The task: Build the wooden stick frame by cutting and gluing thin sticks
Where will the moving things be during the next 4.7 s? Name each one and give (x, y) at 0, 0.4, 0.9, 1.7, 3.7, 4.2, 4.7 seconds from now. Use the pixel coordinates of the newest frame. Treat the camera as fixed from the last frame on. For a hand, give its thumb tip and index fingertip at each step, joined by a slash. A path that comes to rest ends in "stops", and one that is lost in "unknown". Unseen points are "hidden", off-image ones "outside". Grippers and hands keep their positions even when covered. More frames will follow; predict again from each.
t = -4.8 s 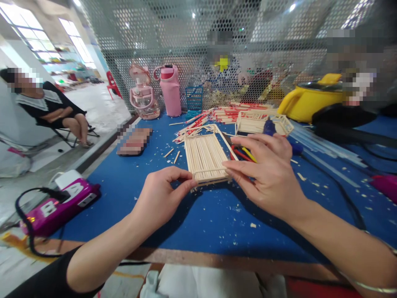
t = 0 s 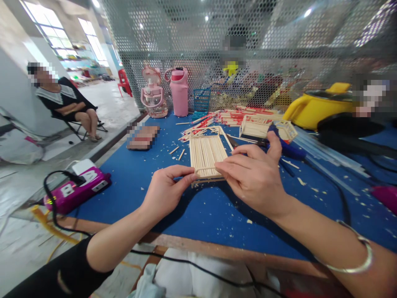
left hand: (197, 174)/(198, 172) (196, 175)/(197, 172) (197, 175)/(198, 173) (182, 163)/(178, 161) unknown
right hand: (219, 168)/(216, 167) (220, 167)/(217, 168) (220, 167)/(216, 168) (282, 126)/(276, 117) (239, 172)/(238, 170) (226, 151)/(224, 151) (248, 142)/(244, 142)

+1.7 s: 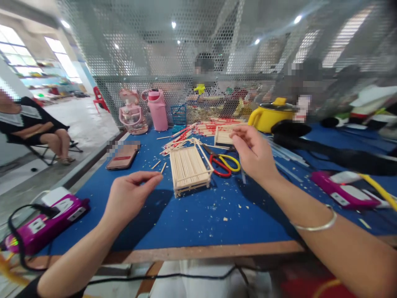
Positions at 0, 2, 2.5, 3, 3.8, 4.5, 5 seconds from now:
wooden stick frame: (189, 167) (186, 172) stops
right hand: (235, 137)/(232, 130) (214, 176)/(212, 175) (203, 159)/(202, 159) (218, 149)/(216, 149) (211, 167)/(217, 174) (211, 164)/(215, 173) (223, 155)/(219, 169)

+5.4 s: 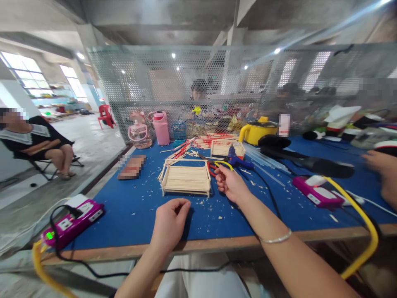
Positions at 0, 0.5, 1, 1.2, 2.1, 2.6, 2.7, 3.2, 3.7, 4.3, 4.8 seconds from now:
wooden stick frame: (186, 178) (186, 178) (186, 178) (186, 178) (187, 178) (188, 173) (189, 171) (192, 169) (190, 169) (191, 166) (194, 166)
left hand: (188, 202)/(190, 207) (188, 202)/(188, 207) (181, 198)/(184, 202) (190, 203)/(185, 208) (185, 192)/(192, 188) (183, 183)/(187, 181) (180, 180)/(184, 177) (175, 168)/(180, 162) (178, 167)/(176, 177) (192, 166)/(194, 160) (204, 169)/(207, 168)
right hand: (218, 165)/(216, 172) (219, 166)/(217, 172) (219, 164)/(215, 173) (221, 163)/(215, 173) (214, 173)/(213, 173) unknown

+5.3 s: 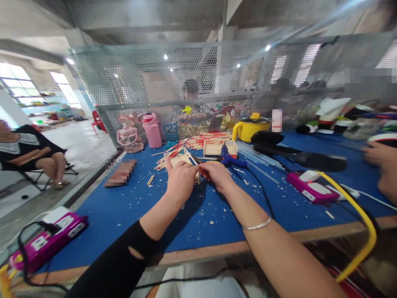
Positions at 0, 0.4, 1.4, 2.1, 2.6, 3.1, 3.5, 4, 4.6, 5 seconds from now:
wooden stick frame: (185, 165) (184, 164) (176, 167) (174, 166) (178, 167) (181, 168) (179, 169) stops
left hand: (197, 169)/(201, 169) (197, 170)/(200, 170) (165, 169)/(169, 171) (176, 181)/(175, 183) (178, 186)/(173, 173) (168, 175)/(169, 172) (162, 169)/(163, 168) (157, 169)/(158, 166) (157, 168)/(160, 165) (160, 172)/(163, 168)

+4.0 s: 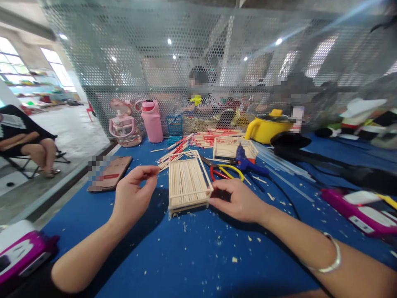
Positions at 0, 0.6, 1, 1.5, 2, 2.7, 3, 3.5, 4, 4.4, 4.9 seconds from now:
left hand: (157, 176)/(159, 171) (157, 175)/(162, 170) (161, 180)/(164, 175) (159, 179)/(160, 175) (164, 177)/(164, 172) (174, 187)/(173, 191) (206, 198)/(207, 190) (206, 191)/(206, 194) (202, 194)/(204, 187) (198, 193)/(199, 195) (198, 193)/(200, 197)
right hand: (212, 201)/(212, 202) (222, 187)/(214, 187) (219, 186)/(212, 185) (218, 186)/(212, 186) (216, 185)/(211, 186) (213, 185)/(209, 185) (220, 187)/(212, 183) (213, 192)/(210, 192) (212, 194)/(212, 191) (209, 196)/(207, 193) (211, 197)/(209, 195)

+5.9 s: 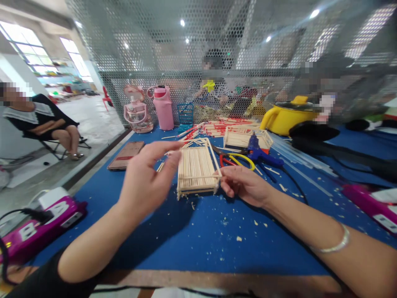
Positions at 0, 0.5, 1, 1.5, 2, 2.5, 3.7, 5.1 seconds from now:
left hand: (183, 157)/(185, 149) (179, 180)/(183, 180) (180, 179)/(183, 179) (179, 182)/(181, 175) (180, 182)/(183, 179) (180, 192)/(180, 165) (129, 149)/(135, 157) outside
right hand: (221, 170)/(221, 179) (212, 180)/(203, 174) (211, 178)/(201, 176) (212, 178)/(201, 177) (213, 178)/(201, 178) (213, 179)/(201, 177) (247, 149)/(253, 131) outside

